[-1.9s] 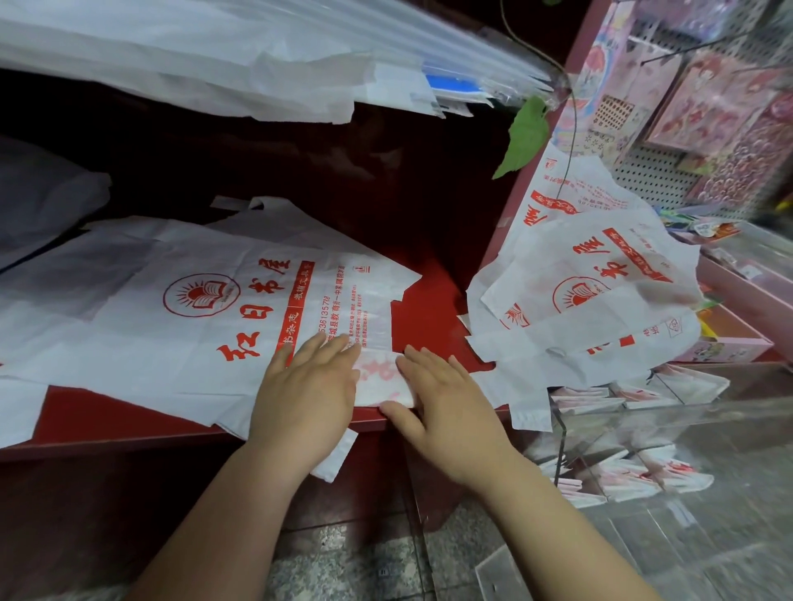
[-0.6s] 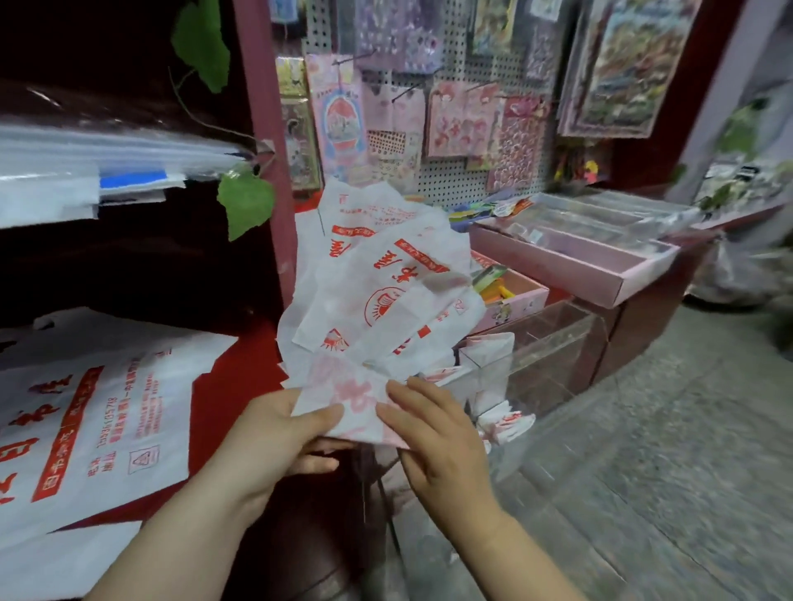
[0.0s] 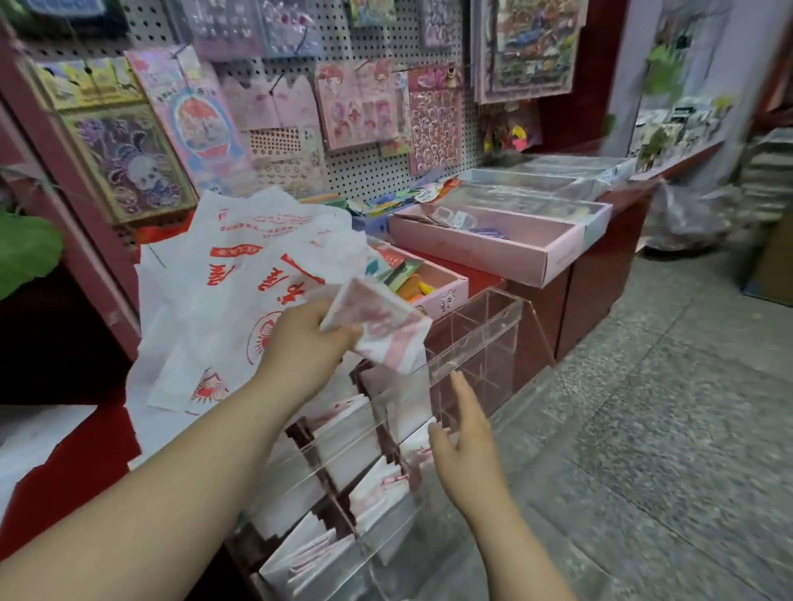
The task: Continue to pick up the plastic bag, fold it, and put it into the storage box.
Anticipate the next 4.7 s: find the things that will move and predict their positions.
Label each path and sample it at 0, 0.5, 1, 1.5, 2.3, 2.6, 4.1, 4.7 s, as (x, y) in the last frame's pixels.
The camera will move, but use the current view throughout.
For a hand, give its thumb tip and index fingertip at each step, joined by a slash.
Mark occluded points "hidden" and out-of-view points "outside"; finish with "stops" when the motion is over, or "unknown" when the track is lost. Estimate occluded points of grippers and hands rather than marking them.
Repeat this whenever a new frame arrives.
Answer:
small folded white plastic bag with red print: (377, 323) (401, 293) (411, 331) (401, 336) (413, 361) (405, 361) stops
white plastic bag with bold red print: (31, 440) (31, 440) (31, 440) (31, 440) (31, 440) (31, 440) outside outside
left hand: (357, 320)/(369, 320) (382, 295)/(389, 292) (388, 328)/(388, 331) (365, 327)/(372, 337) (407, 359)/(402, 371) (385, 339)/(392, 334) outside outside
right hand: (431, 420)/(446, 361) (405, 423)/(417, 366) (408, 424)/(414, 373) (408, 422)/(414, 374) (403, 422)/(418, 371) (400, 427)/(415, 375) outside outside

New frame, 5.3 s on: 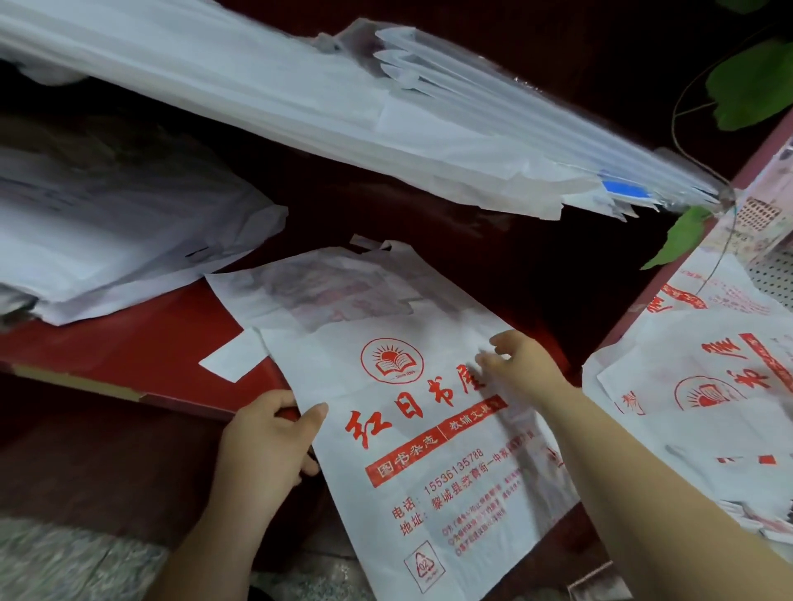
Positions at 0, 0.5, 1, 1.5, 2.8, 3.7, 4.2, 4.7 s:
white plastic bag with bold red print: (415, 421) (411, 417) (490, 498) outside (668, 577) outside outside (515, 530)
left hand: (321, 396)/(318, 402) (311, 392)/(317, 404) (357, 418)/(369, 423) (402, 440)/(439, 441) (496, 357)/(544, 346) (612, 411)/(680, 442) (515, 318)/(548, 340) (394, 319)/(398, 341)
right hand: (473, 349)/(485, 337) (454, 349)/(466, 352) (560, 420)/(551, 416) (736, 522)/(728, 515) (786, 572)/outside (686, 541)/(681, 510) (715, 569)/outside (687, 485)/(680, 516)

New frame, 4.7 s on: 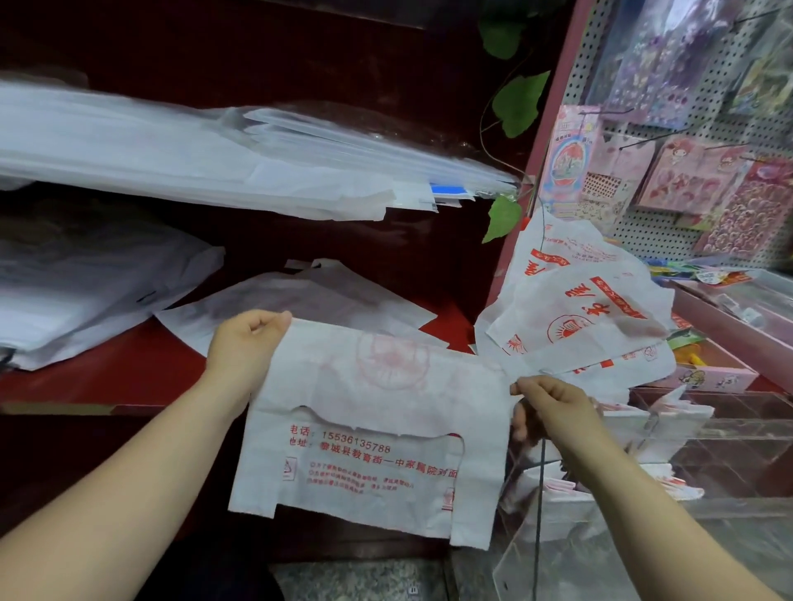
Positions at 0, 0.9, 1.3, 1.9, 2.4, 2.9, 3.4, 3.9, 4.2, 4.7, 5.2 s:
white plastic bag with bold red print: (375, 421) (347, 372) (347, 373) (352, 374) (364, 372) (357, 366) (352, 368) (362, 369) (362, 369) (352, 370) (344, 370)
left hand: (289, 308)/(295, 323) (288, 326)/(276, 310) (280, 421)/(276, 388) (276, 407)/(286, 383) (272, 358)/(255, 394) (278, 338)/(263, 369) (284, 349)/(250, 372) (336, 350)/(337, 333) (331, 361)/(330, 331) (330, 361)/(327, 333) (305, 352)/(305, 323)
right hand: (515, 382)/(508, 401) (401, 350)/(403, 340) (415, 441)/(421, 386) (447, 398)/(444, 405) (456, 364)/(462, 383) (438, 343)/(441, 358) (438, 347)/(445, 360) (428, 339)/(435, 354) (427, 325)/(442, 334) (358, 362)/(361, 335) (388, 384)/(391, 383)

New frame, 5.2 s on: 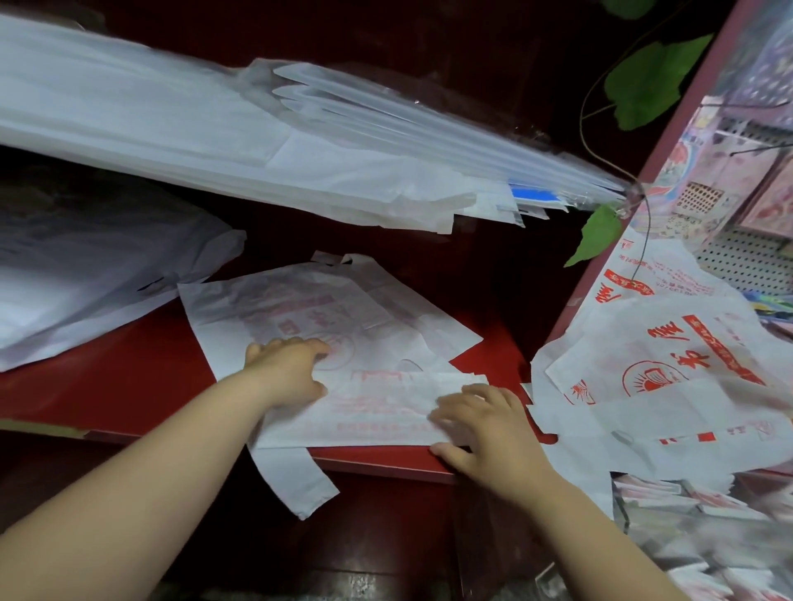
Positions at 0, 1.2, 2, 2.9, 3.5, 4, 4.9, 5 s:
white plastic bag with bold red print: (372, 406) (414, 458) (403, 407) (410, 406) (415, 440) (410, 427) (415, 449) (414, 452)
left hand: (327, 378)/(329, 338) (324, 490)/(381, 456) (406, 443)/(377, 394) (405, 480)/(399, 437) (396, 459)/(408, 456) (392, 441)/(375, 373) (400, 473)/(410, 445) (390, 462)/(405, 451)
right hand: (428, 440)/(428, 431) (448, 485)/(421, 459) (435, 400)/(454, 411) (412, 452)/(414, 437) (452, 474)/(431, 453) (452, 431)/(452, 431) (419, 476)/(421, 435) (425, 470)/(418, 442)

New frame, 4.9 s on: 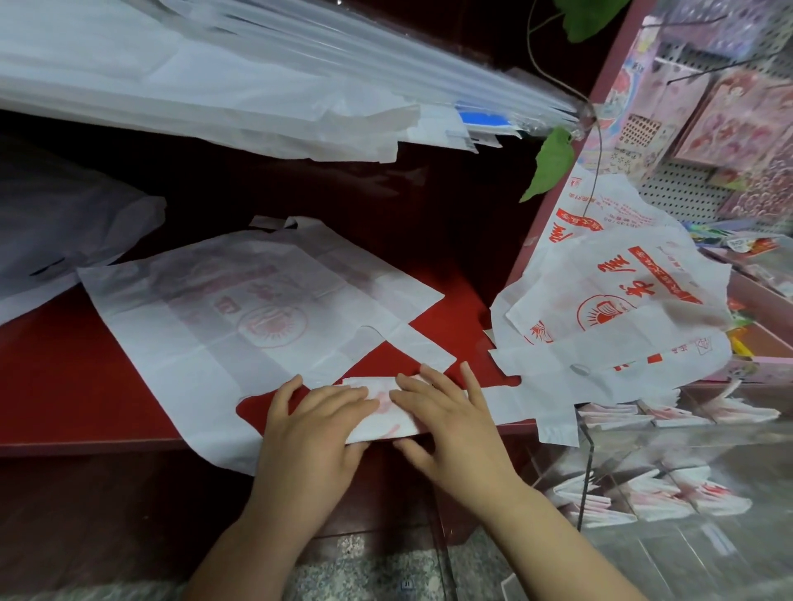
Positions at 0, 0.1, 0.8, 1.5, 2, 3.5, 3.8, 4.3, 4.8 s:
white plastic bag with bold red print: (382, 409) (380, 412) (527, 484) (746, 466) (767, 480) (758, 503) (756, 486) stops
left hand: (369, 436)/(377, 406) (357, 426)/(372, 413) (529, 466)/(550, 466) (742, 444)/(768, 460) (778, 461)/(769, 456) (779, 510)/(774, 477) (711, 525)/(771, 552) (341, 456)/(288, 429) (302, 417)/(304, 403)
right hand: (389, 435)/(387, 394) (394, 428)/(385, 402) (557, 484)/(584, 496) outside (770, 551)/(769, 517) (763, 524)/(772, 512) (783, 506)/(790, 484) (621, 434)/(584, 409) (389, 426)/(371, 393)

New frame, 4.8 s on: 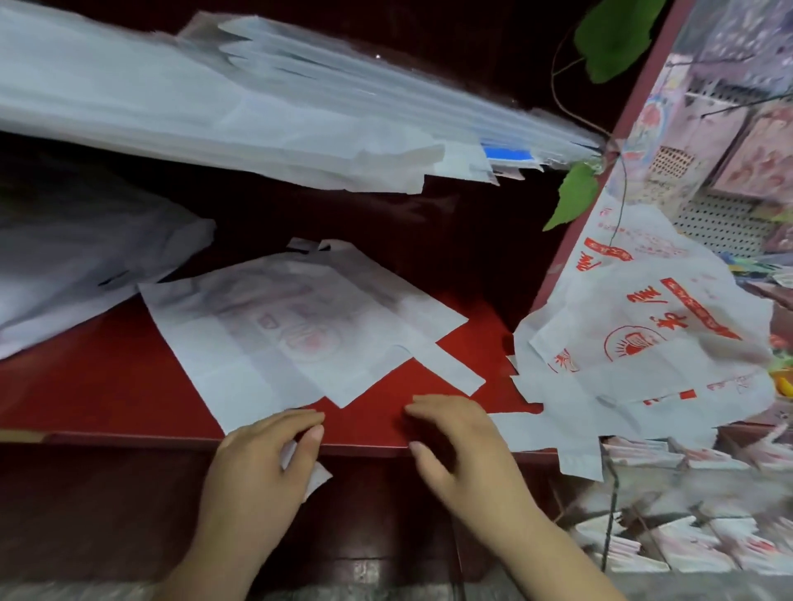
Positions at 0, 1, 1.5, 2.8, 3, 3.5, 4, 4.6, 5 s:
white plastic bag with faint red print: (273, 335) (270, 345) (287, 399) (348, 477) (358, 465) (388, 443) (409, 444) (453, 449) (445, 476)
left hand: (325, 425)/(327, 414) (274, 419)/(288, 415) (386, 480)/(426, 442) (294, 403)/(289, 384) (308, 392)/(287, 361) (315, 431)/(304, 411) (339, 422)/(323, 436) outside/(399, 496) (404, 417)/(408, 437)
right hand: (407, 441)/(391, 407) (383, 487)/(392, 518) (414, 435)/(418, 455) (460, 503)/(480, 526) (467, 470)/(471, 491) (509, 488)/(507, 507) (559, 502)/(559, 524) outside/(714, 527) (692, 506)/(698, 565)

